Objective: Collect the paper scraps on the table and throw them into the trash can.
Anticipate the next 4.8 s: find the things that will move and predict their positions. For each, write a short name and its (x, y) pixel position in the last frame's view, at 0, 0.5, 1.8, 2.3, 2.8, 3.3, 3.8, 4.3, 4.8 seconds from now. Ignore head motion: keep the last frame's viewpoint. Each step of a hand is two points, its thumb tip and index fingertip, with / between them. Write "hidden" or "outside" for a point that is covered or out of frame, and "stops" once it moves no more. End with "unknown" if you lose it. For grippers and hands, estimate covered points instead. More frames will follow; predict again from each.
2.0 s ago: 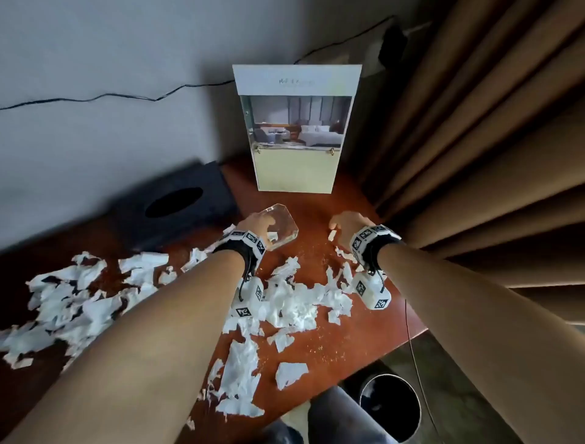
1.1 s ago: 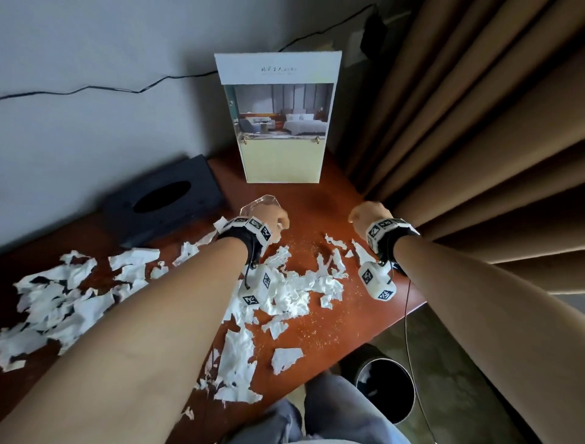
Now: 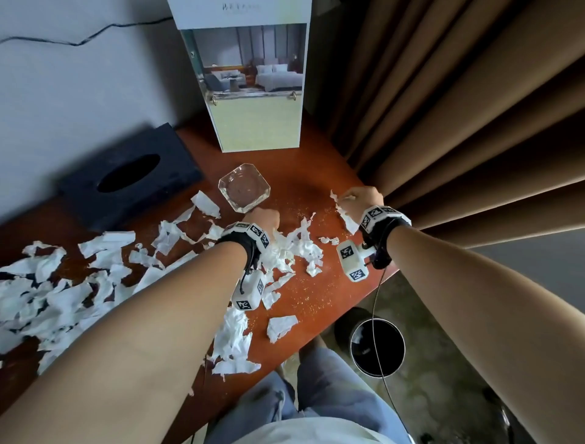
large bunch of white paper scraps: (283, 249) (286, 242) (264, 245) (242, 255) (225, 265) (233, 261) (240, 255) (235, 258) (232, 270)
small bunch of white paper scraps: (346, 213) (340, 215) (317, 213) (299, 211) (260, 218) hidden hidden hidden (251, 262)
left hand: (264, 235)/(273, 229) (275, 221)/(284, 221) (254, 216)/(264, 223) (226, 240)/(228, 230) (219, 262)/(207, 242) (206, 268)/(213, 255) (221, 250)/(219, 235) (212, 257)/(208, 257) (202, 282)/(203, 270)
right hand: (350, 200)/(336, 203) (355, 223)/(343, 218) (319, 215)/(311, 209) (307, 212)/(295, 214) (266, 222)/(255, 207) (304, 219)/(299, 213) (320, 219)/(323, 214) (303, 250)/(290, 251) (255, 278)/(243, 244)

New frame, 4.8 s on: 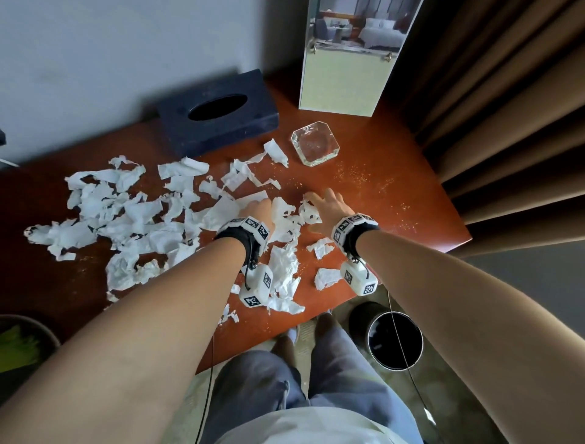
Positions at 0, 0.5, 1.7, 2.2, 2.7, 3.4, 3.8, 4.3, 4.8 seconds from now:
large bunch of white paper scraps: (283, 222) (291, 209) (471, 320) (409, 333) (379, 335) stops
small bunch of white paper scraps: (310, 212) (325, 206) (519, 372) (435, 361) (410, 353) hidden hidden hidden hidden
left hand: (264, 220)/(264, 211) (289, 216)/(279, 194) (515, 363)/(507, 358) (429, 355)/(419, 349) (401, 358)/(402, 333) (508, 363)/(504, 322) (398, 307)/(389, 266) (280, 246)/(274, 217) (283, 261)/(276, 214)
right hand: (312, 228)/(306, 195) (340, 201)/(324, 194) (538, 382)/(514, 362) (439, 368)/(432, 365) (408, 365)/(417, 349) (537, 375)/(533, 342) (458, 316)/(446, 280) (351, 261)/(342, 232) (326, 244)/(308, 222)

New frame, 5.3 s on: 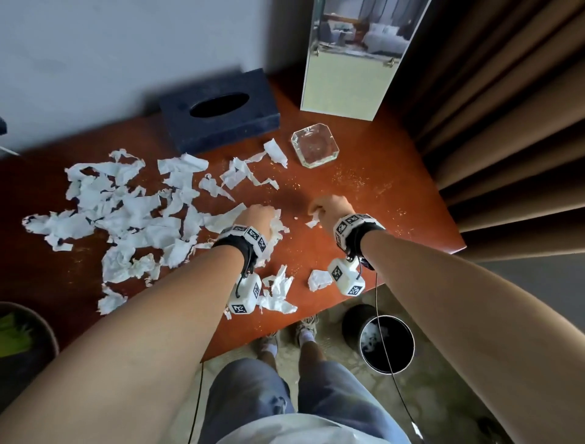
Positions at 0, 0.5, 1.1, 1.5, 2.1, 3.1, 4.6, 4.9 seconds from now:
bunch of torn white tissue: (272, 229) (259, 221) (267, 230) (275, 262) (281, 290) (206, 248) (197, 248) (192, 250)
small wad of white paper scraps: (320, 280) (320, 280) (320, 280) (320, 280) (320, 286) (275, 237) (241, 249) (222, 259)
left hand: (267, 227)/(269, 214) (243, 209)/(249, 204) (255, 210)/(267, 205) (282, 284)/(279, 248) (272, 302)/(276, 270) (189, 245)/(199, 228) (190, 248)/(203, 238) (187, 245)/(201, 229)
right hand: (326, 209)/(310, 213) (299, 216)/(292, 214) (336, 223)/(319, 225) (324, 274)/(319, 252) (322, 289)/(318, 276) (277, 237)/(270, 231) (246, 261)/(231, 239) (238, 254)/(213, 252)

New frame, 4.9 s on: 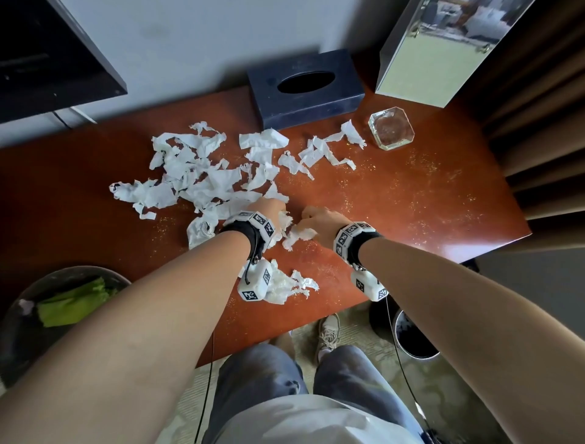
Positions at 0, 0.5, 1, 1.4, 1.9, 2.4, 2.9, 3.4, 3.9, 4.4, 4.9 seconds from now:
bunch of torn white tissue: (282, 222) (298, 213) (299, 222) (328, 210) (462, 254) (502, 332) (428, 330) (406, 326) stops
small wad of white paper scraps: (302, 234) (331, 223) (326, 236) (365, 221) (521, 284) (559, 367) (453, 344) (447, 342) hidden hidden hidden
left hand: (271, 219)/(281, 204) (287, 210)/(294, 210) (301, 216)/(298, 220) (331, 204)/(331, 212) (497, 266)/(485, 270) (541, 351)/(532, 343) (448, 333)/(443, 330) (442, 338)/(449, 323) (556, 348)/(556, 322) (543, 254)/(542, 217) (379, 158)/(374, 128)
right hand: (320, 230)/(293, 227) (343, 218)/(334, 211) (331, 240)/(320, 229) (365, 222)/(360, 221) (523, 283)/(516, 284) (561, 370)/(549, 364) (456, 347)/(451, 344) (452, 351)/(454, 338) (566, 360)/(559, 338) (568, 273)/(552, 252) (433, 173)/(417, 157)

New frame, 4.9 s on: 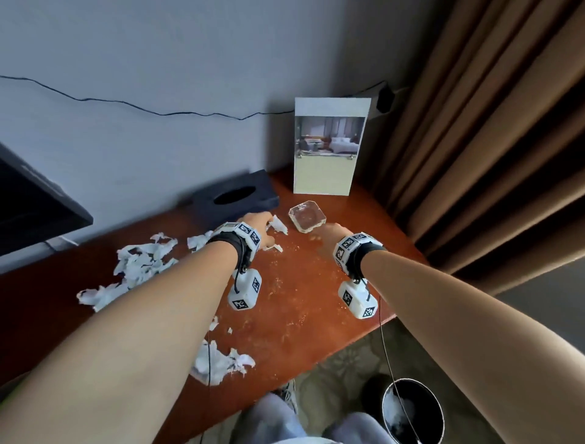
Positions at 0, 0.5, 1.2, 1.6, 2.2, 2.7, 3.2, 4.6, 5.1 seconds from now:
bunch of white paper strips: (199, 241) (199, 241) (202, 246) (226, 244) (257, 246) (229, 251) (231, 263) (184, 283) (176, 279)
small bunch of torn white paper: (279, 224) (279, 224) (264, 239) (268, 238) (274, 237) (265, 238) hidden (199, 263) (191, 266)
left hand: (272, 241)/(270, 221) (231, 247)/(225, 231) (223, 259)/(217, 243) (219, 245)/(223, 241) (250, 247)/(248, 241) (222, 242)/(221, 248) (222, 254)/(228, 253) (162, 296)/(167, 273) (159, 279)/(159, 273)
right hand: (320, 246)/(310, 236) (285, 247)/(272, 228) (265, 236)/(264, 237) (267, 221)/(265, 228) (276, 236)/(268, 234) (265, 227)/(259, 233) (283, 250)/(280, 249) (203, 254)/(191, 253) (195, 261)/(189, 260)

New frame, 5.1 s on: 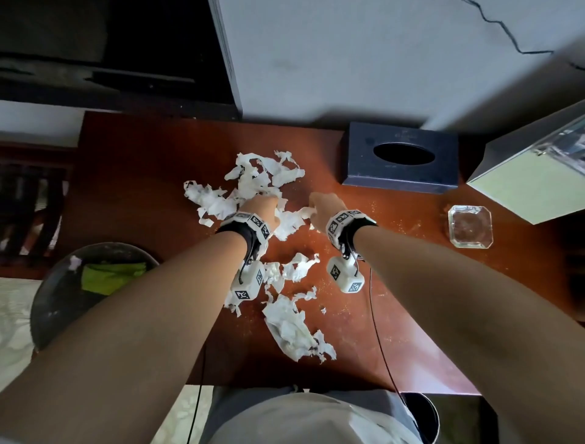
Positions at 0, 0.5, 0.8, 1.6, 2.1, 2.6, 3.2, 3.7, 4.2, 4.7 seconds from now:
bunch of white paper strips: (287, 221) (305, 203) (345, 216) outside outside (418, 418) (396, 410) stops
small bunch of torn white paper: (309, 214) (329, 218) (377, 240) outside outside outside outside hidden hidden hidden
left hand: (272, 214)/(272, 203) (291, 203)/(296, 188) (342, 226)/(342, 211) outside outside (432, 434)/(432, 427) outside outside outside/(502, 404) (290, 317)/(297, 293)
right hand: (318, 213)/(311, 208) (339, 214)/(333, 218) (382, 235)/(381, 240) outside outside outside outside outside outside/(546, 441) (344, 354)/(349, 323)

